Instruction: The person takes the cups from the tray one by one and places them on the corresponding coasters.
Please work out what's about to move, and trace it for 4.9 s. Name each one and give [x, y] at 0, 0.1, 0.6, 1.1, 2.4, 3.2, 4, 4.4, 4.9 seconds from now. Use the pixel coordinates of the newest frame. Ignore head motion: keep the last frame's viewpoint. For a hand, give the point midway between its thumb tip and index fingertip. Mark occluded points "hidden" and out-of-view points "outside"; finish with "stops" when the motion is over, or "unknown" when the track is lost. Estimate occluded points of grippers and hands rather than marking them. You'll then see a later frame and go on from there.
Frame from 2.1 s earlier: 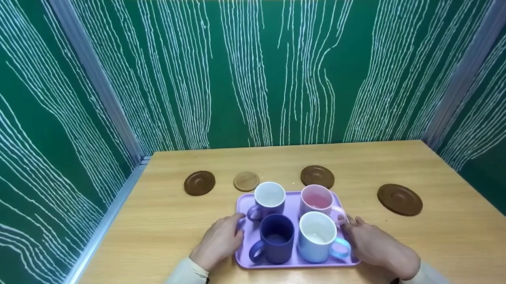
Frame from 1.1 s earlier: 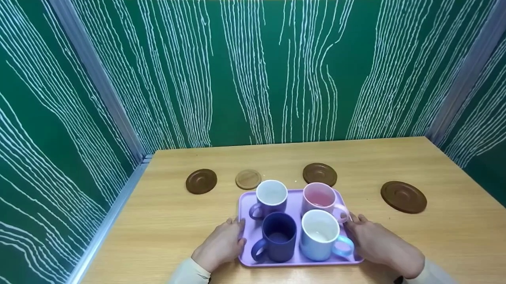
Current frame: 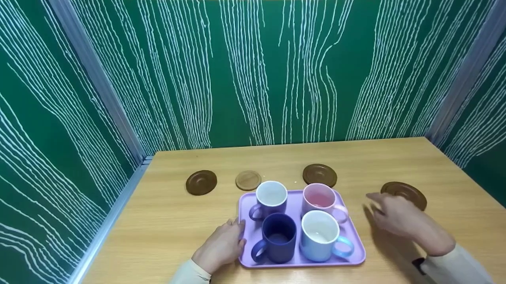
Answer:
dark brown round coaster: [404, 196] [404, 196] [403, 197] [403, 197] [392, 188] [384, 181] [381, 178] stops
right hand: [379, 202] [384, 198] [399, 193] [402, 196] [393, 189] [386, 182] [382, 178] stops

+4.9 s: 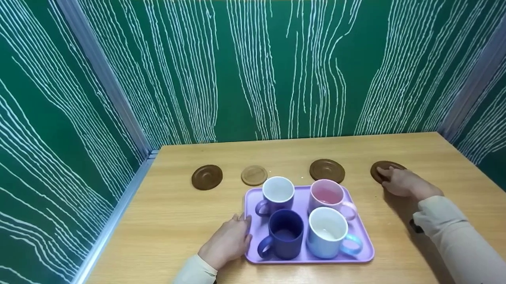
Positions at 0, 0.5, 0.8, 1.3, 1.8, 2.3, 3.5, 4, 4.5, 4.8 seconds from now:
left hand: [261, 223] [262, 223] [261, 223] [261, 223] [261, 223] [261, 223] [261, 222] [261, 223] [262, 213] [265, 203]
right hand: [392, 173] [393, 173] [396, 171] [394, 172] [383, 183] [374, 198] [363, 218] [364, 224] stops

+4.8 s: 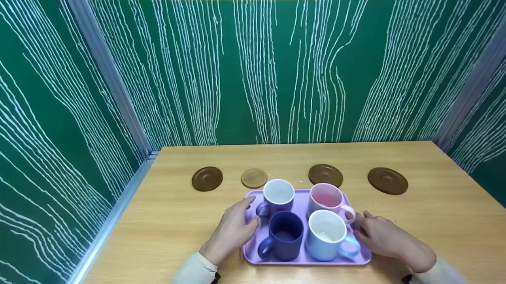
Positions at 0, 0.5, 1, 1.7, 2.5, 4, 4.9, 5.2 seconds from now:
purple mug with white interior: [278, 199] [279, 199] [279, 199] [279, 200] [279, 200] [255, 180] [222, 147] [207, 148]
left hand: [266, 205] [275, 208] [275, 208] [276, 211] [274, 212] [255, 191] [226, 157] [214, 157]

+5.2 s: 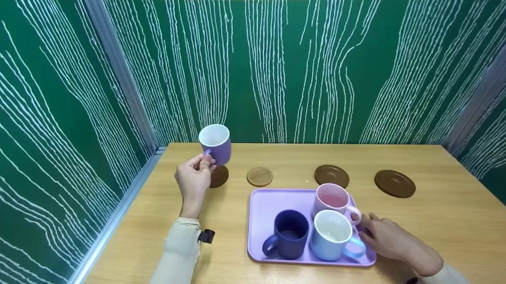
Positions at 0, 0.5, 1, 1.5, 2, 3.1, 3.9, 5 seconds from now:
purple mug with white interior: [215, 144] [209, 151] [207, 158] [209, 162] stops
left hand: [222, 154] [214, 158] [214, 165] [215, 168] [214, 168] [216, 168] [200, 157] [281, 235]

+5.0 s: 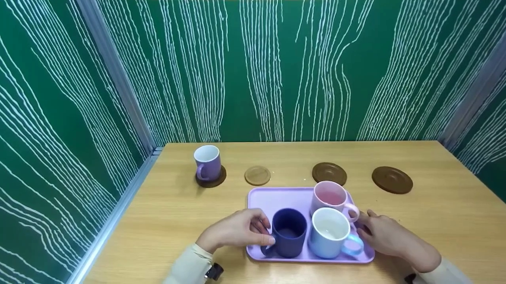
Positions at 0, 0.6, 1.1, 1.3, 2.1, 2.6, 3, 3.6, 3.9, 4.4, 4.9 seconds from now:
dark blue mug: [289, 233] [288, 233] [288, 233] [288, 231] [284, 205] [272, 166] [263, 147] [256, 148] [255, 151] [254, 155] [253, 159]
left hand: [280, 234] [281, 247] [281, 246] [281, 241] [278, 217] [270, 182] [269, 163] [267, 161] [267, 163] [266, 166] [265, 168]

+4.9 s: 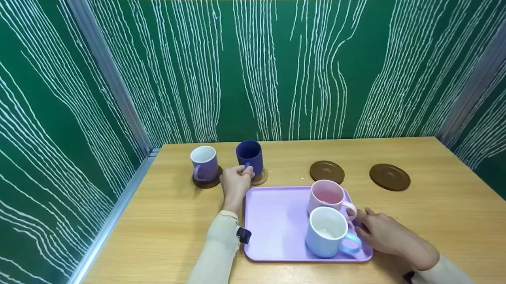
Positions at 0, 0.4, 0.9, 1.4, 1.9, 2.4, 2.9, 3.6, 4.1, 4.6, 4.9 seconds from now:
left hand: [263, 168] [262, 168] [264, 170] [266, 172] [268, 173] [268, 174] [266, 171] [250, 163] [256, 151] [271, 161] [275, 177]

